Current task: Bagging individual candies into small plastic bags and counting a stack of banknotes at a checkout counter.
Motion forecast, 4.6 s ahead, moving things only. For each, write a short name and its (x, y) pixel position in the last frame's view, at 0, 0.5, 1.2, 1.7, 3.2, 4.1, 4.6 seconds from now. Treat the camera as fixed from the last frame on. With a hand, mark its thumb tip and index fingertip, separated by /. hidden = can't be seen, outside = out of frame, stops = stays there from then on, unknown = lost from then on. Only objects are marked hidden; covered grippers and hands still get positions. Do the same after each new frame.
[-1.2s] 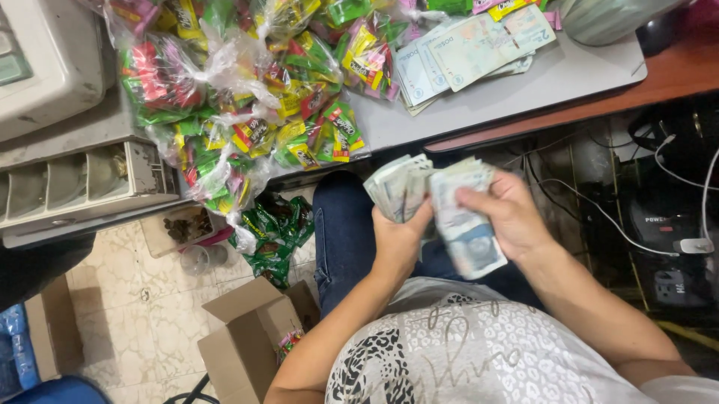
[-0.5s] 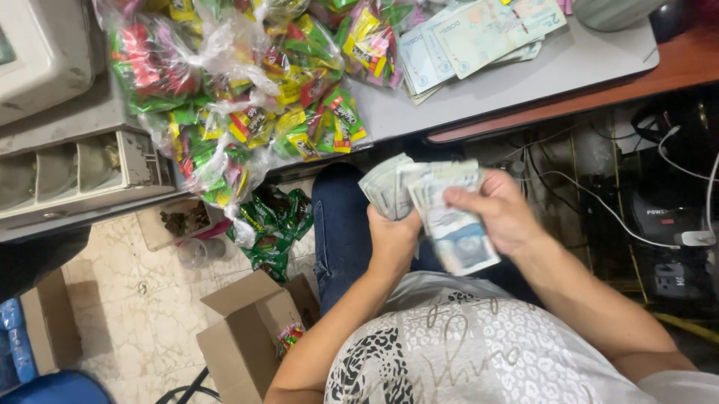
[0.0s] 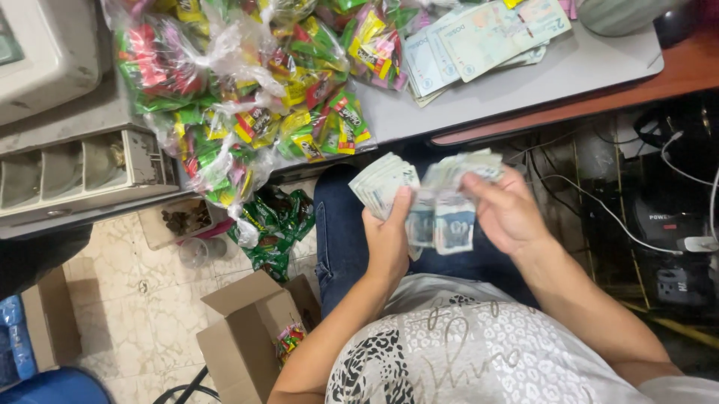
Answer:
folded wad of banknotes: (384, 185) (366, 176) (418, 193) (442, 59) (471, 133) (411, 64) (398, 54)
bundle of banknotes: (455, 200) (456, 195) (471, 200) (569, 72) (448, 81) (457, 44) (460, 58)
loose stack of banknotes: (483, 47) (483, 47) (483, 47) (483, 47) (483, 47) (505, 28) (503, 43)
left hand: (411, 189)/(399, 191) (415, 175)/(368, 172) (456, 203)/(438, 186) (474, 89)/(462, 61) (446, 125)/(467, 99) (431, 77)/(401, 43) (422, 78)/(405, 45)
right hand: (461, 176)/(458, 162) (455, 178)/(456, 158) (472, 174)/(483, 164) (601, 60)/(619, 32) (483, 127)/(451, 57) (508, 46)/(482, 18) (512, 57)/(498, 32)

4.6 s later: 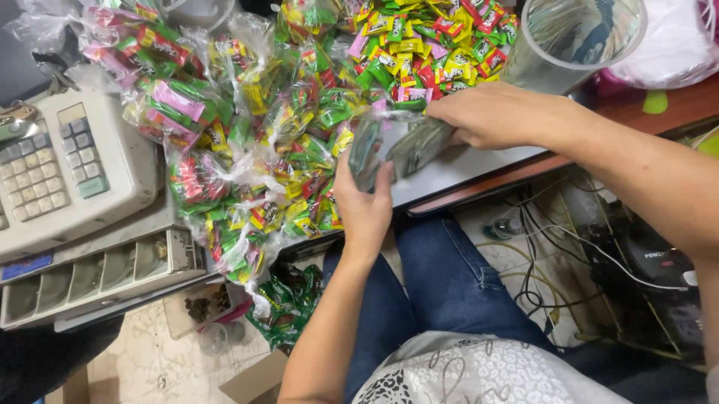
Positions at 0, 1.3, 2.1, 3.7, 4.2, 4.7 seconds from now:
folded wad of banknotes: (365, 153) (391, 145) (339, 155) (343, 27) stops
bundle of banknotes: (419, 146) (428, 158) (449, 123) (627, 6) hidden hidden
loose stack of banknotes: (419, 146) (431, 157) (452, 122) (640, 2) hidden hidden
left hand: (389, 165)/(372, 144) (413, 159)/(397, 147) (365, 155)/(369, 148) (490, 125)/(486, 82) (420, 199)/(427, 181) (187, 124)/(203, 109)
right hand: (457, 141)/(443, 125) (452, 160)/(433, 140) (446, 118)/(428, 95) outside unknown

